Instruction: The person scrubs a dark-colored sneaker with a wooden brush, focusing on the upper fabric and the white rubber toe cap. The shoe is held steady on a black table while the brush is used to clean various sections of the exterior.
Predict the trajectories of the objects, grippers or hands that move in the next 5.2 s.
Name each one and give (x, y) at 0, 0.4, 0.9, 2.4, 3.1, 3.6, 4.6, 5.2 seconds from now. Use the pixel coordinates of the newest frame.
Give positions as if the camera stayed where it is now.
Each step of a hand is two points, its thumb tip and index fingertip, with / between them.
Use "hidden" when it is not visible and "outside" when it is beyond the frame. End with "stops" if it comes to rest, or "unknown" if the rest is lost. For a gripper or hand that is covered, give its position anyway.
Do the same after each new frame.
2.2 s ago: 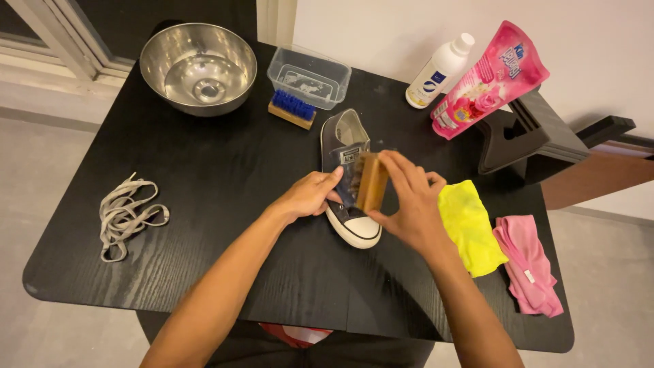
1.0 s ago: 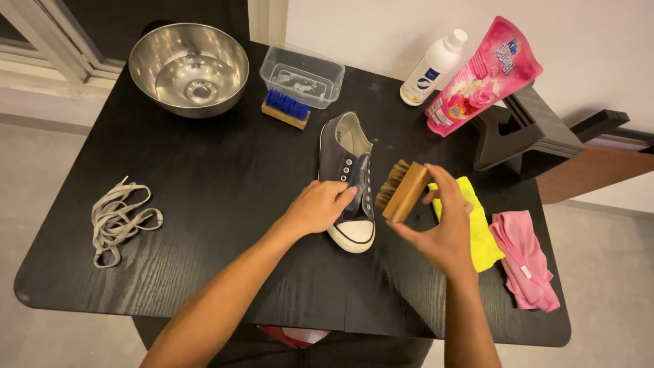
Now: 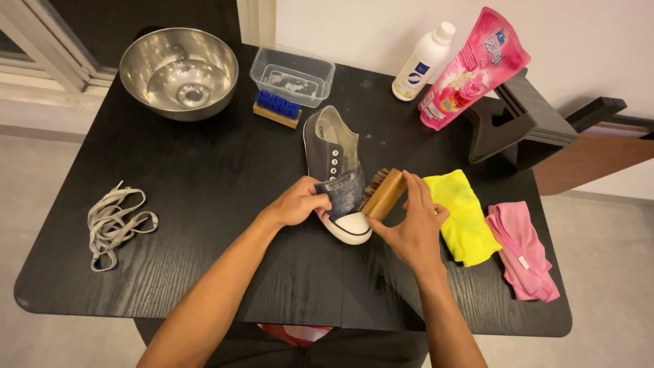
wooden brush with brown bristles: (382, 194) (385, 189) (363, 198) (374, 185) (369, 183) (346, 179) (375, 187) (384, 205)
left hand: (335, 207)/(325, 217) (335, 183)/(327, 196) (330, 180)/(325, 188) (332, 180)/(327, 189) (333, 180)/(330, 190) (332, 185)/(330, 198) (331, 184)/(329, 191) (345, 181)/(341, 178)
right hand: (371, 224)/(404, 175) (377, 222)/(407, 166) (368, 239)/(369, 172) (375, 224)/(389, 160) (372, 221)/(378, 156) (357, 219)/(351, 149) (380, 228)/(386, 156) (381, 242)/(396, 173)

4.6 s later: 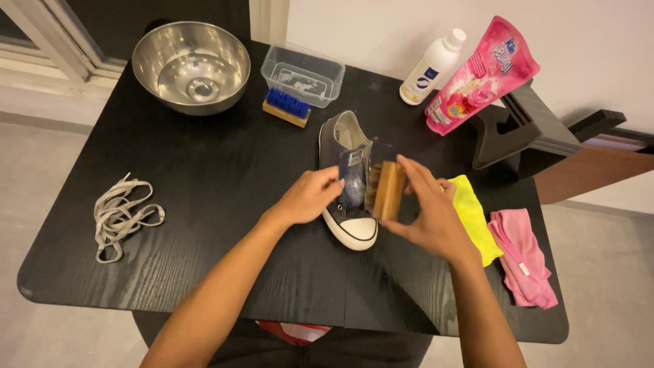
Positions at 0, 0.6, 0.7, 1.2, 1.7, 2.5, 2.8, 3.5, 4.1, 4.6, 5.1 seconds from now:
wooden brush with brown bristles: (385, 190) (394, 208) (394, 210) (402, 210) (374, 213) (418, 198) (413, 206) (382, 199) (383, 196) (385, 189) (320, 105)
left hand: (340, 186)/(338, 192) (355, 183)/(350, 180) (359, 182)/(353, 180) (348, 188)/(336, 177) (324, 212)/(329, 190) (356, 192)/(343, 192) (345, 206)/(359, 189) (337, 197)/(335, 196) (337, 201)/(334, 190) (335, 202)/(339, 189) (325, 193)/(333, 177)
right hand: (388, 231)/(398, 160) (389, 245)/(408, 178) (390, 248)/(407, 181) (395, 248)/(400, 201) (369, 240)/(372, 191) (420, 222)/(421, 192) (418, 230)/(416, 200) (386, 216)/(383, 201) (390, 206)/(384, 197) (399, 201)/(393, 188) (339, 111)/(334, 93)

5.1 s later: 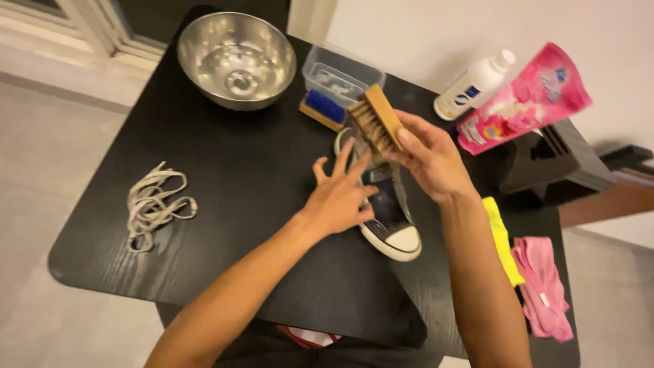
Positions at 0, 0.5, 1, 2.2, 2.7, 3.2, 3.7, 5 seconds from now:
dark canvas sneaker with white toe cap: (380, 194) (374, 197) (386, 198) (388, 201) (398, 209) (395, 205) (396, 203) (394, 214)
wooden brush with brown bristles: (376, 122) (288, 41) (363, 70) (382, 78) (438, 230) (431, 228) (415, 235) (422, 242)
left hand: (365, 208)/(373, 193) (366, 208)/(369, 203) (370, 213)/(376, 198) (371, 214)/(379, 200) (384, 224)/(388, 218) (379, 228)/(403, 207) (384, 237)/(418, 201) (381, 242)/(390, 194)
right hand: (397, 132)/(391, 111) (300, 49)/(296, 30) (377, 76)/(370, 58) (390, 82)/(396, 67) (447, 243)/(442, 226) (439, 250)/(433, 226) (425, 251)/(420, 242) (432, 251)/(408, 239)

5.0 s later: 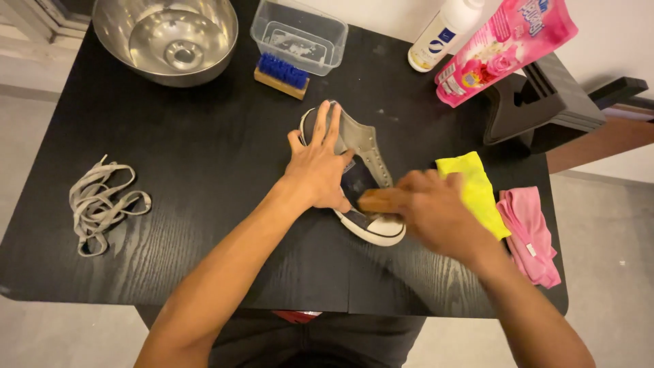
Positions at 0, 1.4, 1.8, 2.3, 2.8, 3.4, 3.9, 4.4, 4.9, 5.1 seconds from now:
dark canvas sneaker with white toe cap: (354, 176) (366, 173) stops
wooden brush with brown bristles: (384, 202) (405, 204) (422, 183) (424, 191) (420, 179) (412, 175) (428, 196) (409, 202) (396, 199) (428, 203)
left hand: (343, 208)/(349, 155) (349, 152)/(346, 150) (346, 155)/(345, 152) stops
right hand: (395, 211)/(371, 201) (414, 222)/(416, 223) (431, 204)/(422, 189) (439, 207)/(427, 198) (430, 199)/(421, 183) (426, 198)/(416, 171) (448, 214)/(427, 199) (426, 219)/(409, 217) (413, 216)/(394, 209) (447, 217)/(430, 217)

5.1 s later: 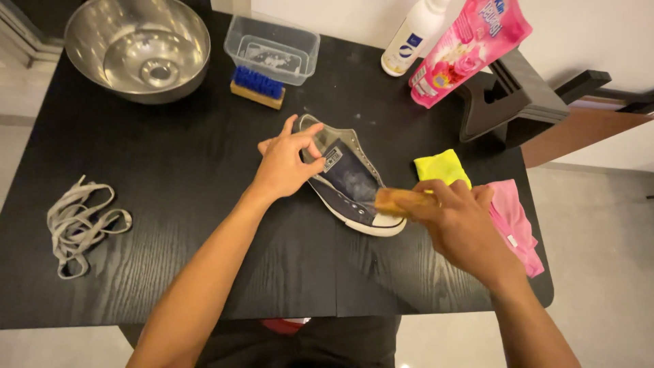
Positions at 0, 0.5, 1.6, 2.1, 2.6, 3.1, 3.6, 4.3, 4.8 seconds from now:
wooden brush with brown bristles: (404, 203) (401, 207) (391, 204) (372, 180) (368, 174) (366, 180) (368, 180) (365, 177) (377, 179)
right hand: (423, 216)/(406, 217) (418, 221)/(397, 218) (404, 215)/(390, 211) (375, 202)/(368, 180) (373, 199)/(365, 175) (371, 204)/(365, 184) (374, 200)/(365, 183) (370, 201)/(363, 177) (383, 204)/(377, 183)

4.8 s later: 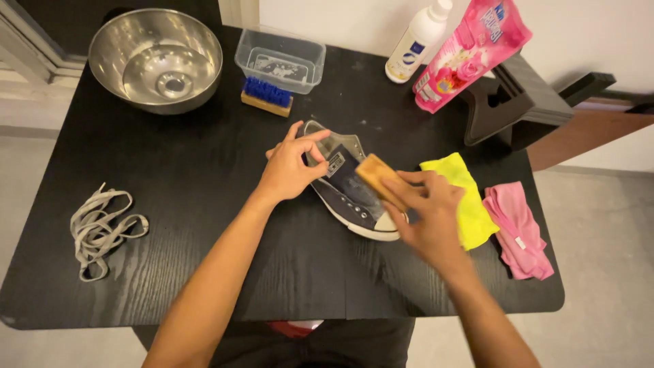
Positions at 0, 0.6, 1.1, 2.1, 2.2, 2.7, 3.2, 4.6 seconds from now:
wooden brush with brown bristles: (382, 181) (400, 201) (414, 202) (401, 212) (404, 203) (408, 196) (403, 208) (376, 183)
right hand: (388, 205)/(382, 184) (409, 222)/(399, 209) (421, 222)/(414, 210) (412, 231)/(400, 220) (415, 224)/(404, 213) (420, 215)/(409, 201) (411, 227)/(402, 218) (384, 200)/(378, 182)

